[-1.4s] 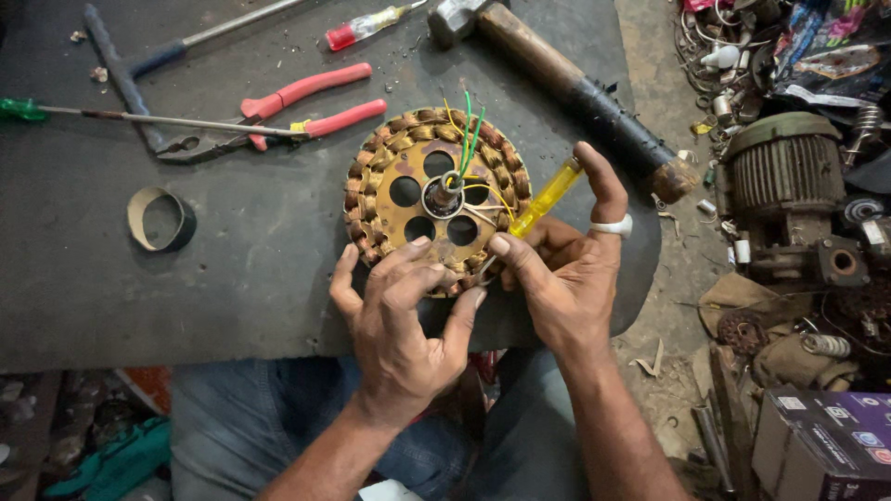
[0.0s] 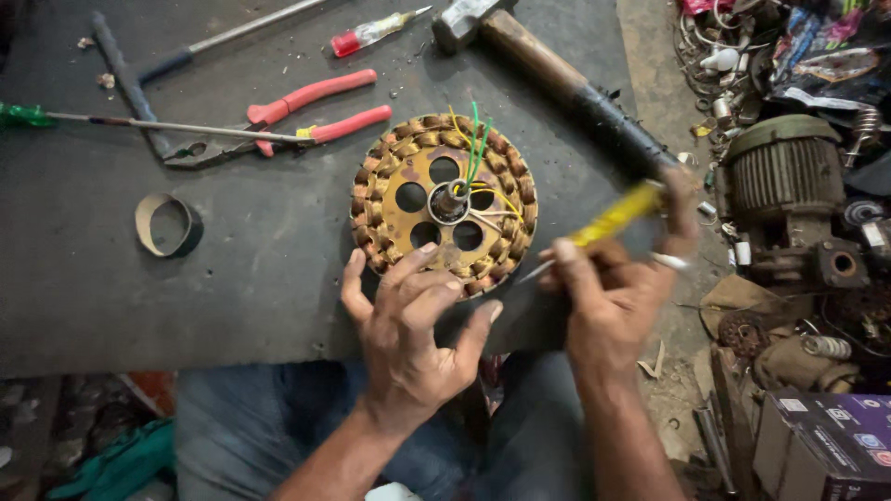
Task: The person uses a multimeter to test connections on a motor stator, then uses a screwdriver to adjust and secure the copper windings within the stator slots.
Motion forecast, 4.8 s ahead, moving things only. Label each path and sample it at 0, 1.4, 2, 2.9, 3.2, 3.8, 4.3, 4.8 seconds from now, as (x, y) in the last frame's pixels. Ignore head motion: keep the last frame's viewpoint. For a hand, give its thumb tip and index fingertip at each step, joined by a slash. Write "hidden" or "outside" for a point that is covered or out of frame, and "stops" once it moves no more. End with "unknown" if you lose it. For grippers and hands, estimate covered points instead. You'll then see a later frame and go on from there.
yellow-handled screwdriver: (596, 231) (562, 233) stops
left hand: (492, 306)/(451, 288) (468, 295)/(435, 287) (471, 292)/(434, 286) (467, 292)/(431, 287) (468, 293)/(432, 284) (466, 297)/(434, 286) stops
right hand: (552, 236)/(655, 182) (484, 292)/(490, 271) (495, 293)/(498, 274) (480, 312)/(483, 288) (479, 309)/(488, 291) (472, 289)/(487, 285) (466, 295)/(482, 293) (471, 297)/(473, 278)

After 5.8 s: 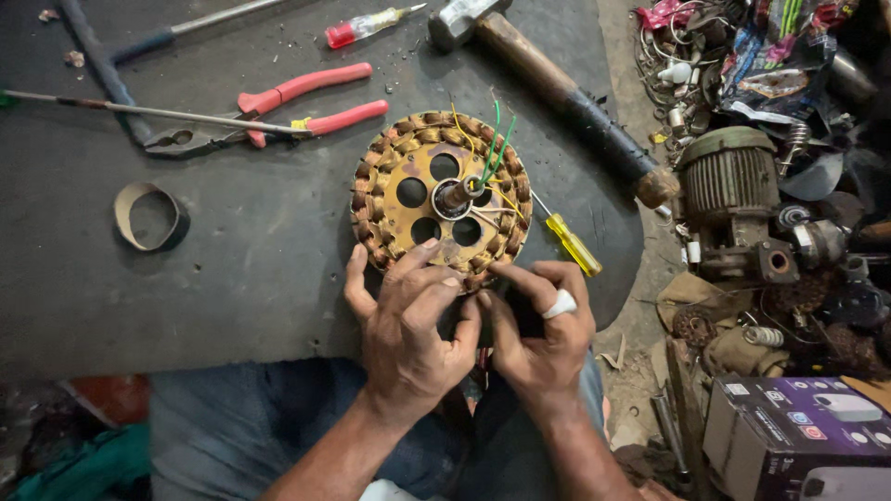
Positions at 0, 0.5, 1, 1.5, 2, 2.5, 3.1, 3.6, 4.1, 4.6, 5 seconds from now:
yellow-handled screwdriver: (562, 232) (562, 232) (562, 232) (562, 232) (562, 232) (562, 232) (562, 232) (562, 232) (562, 232) (581, 270) (605, 290)
left hand: (469, 293)/(450, 286) (470, 293)/(449, 285) (467, 297)/(451, 286) (474, 291)/(450, 287) (471, 288)/(447, 283) (470, 294)/(447, 289) (479, 295)/(451, 292) (480, 294)/(450, 293) (486, 295)/(451, 286) (491, 298)/(460, 287) (498, 296)/(461, 288)
right hand: (488, 293)/(505, 263) (485, 288)/(490, 263) (481, 289)/(484, 268) (509, 279)/(511, 266) (492, 293)/(510, 271) (484, 308)/(485, 281) (491, 303)/(498, 283) (495, 307)/(501, 294) (596, 275)/(606, 242) (593, 280)/(570, 253) (559, 300)/(578, 273)

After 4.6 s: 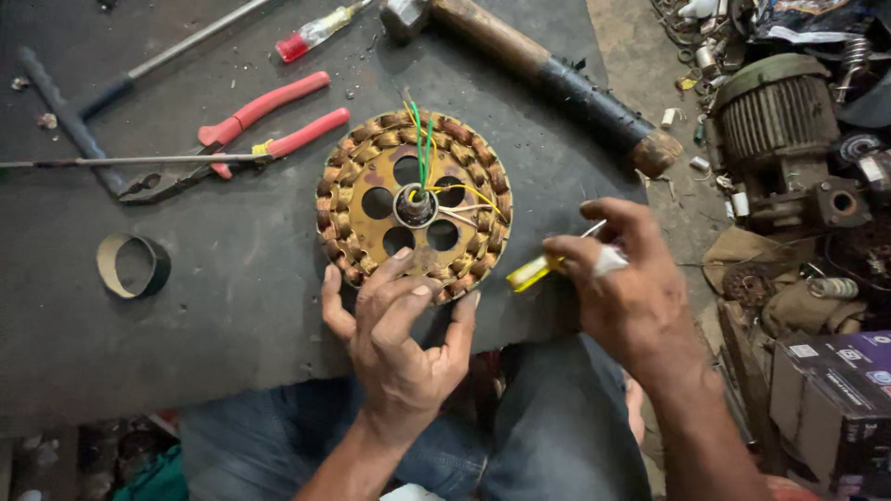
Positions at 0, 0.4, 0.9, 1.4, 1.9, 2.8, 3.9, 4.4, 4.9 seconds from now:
yellow-handled screwdriver: (551, 260) (577, 280) (559, 263) (574, 283) (552, 332) (534, 354) (538, 348) (544, 370) (540, 390)
left hand: (470, 296)/(422, 293) (476, 293)/(423, 294) (477, 294)/(423, 290) (477, 292)/(424, 292) (470, 294)/(424, 292) (466, 289)/(422, 292) (465, 292)/(461, 280) (464, 294)/(472, 282) (466, 296)/(471, 278)
right hand: (581, 264)/(550, 239) (543, 290)/(562, 259) (523, 274)/(553, 252) (534, 282)/(575, 270) (506, 317)/(554, 309) (498, 328)/(535, 330) (497, 323)/(540, 324) (488, 340)/(522, 335) (480, 339)/(519, 343)

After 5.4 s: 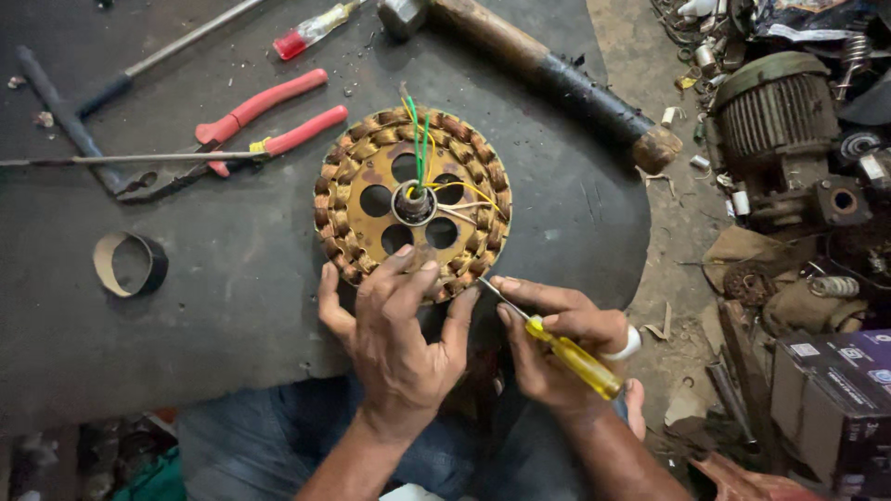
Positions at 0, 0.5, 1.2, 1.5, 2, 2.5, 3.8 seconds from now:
yellow-handled screwdriver: (554, 342) (536, 323) (537, 317) (535, 318) (552, 312) (525, 184) (526, 233)
left hand: (470, 288)/(428, 267) (461, 289)/(421, 268) (461, 290)/(417, 274) (462, 292)/(421, 274) (467, 290)/(420, 275) (459, 300)/(421, 277) outside
right hand: (510, 314)/(550, 313) (500, 308)/(550, 299) (505, 306)/(552, 298) (502, 308)/(548, 298) (517, 292)/(568, 286) (536, 206)/(553, 165) outside/(403, 481)

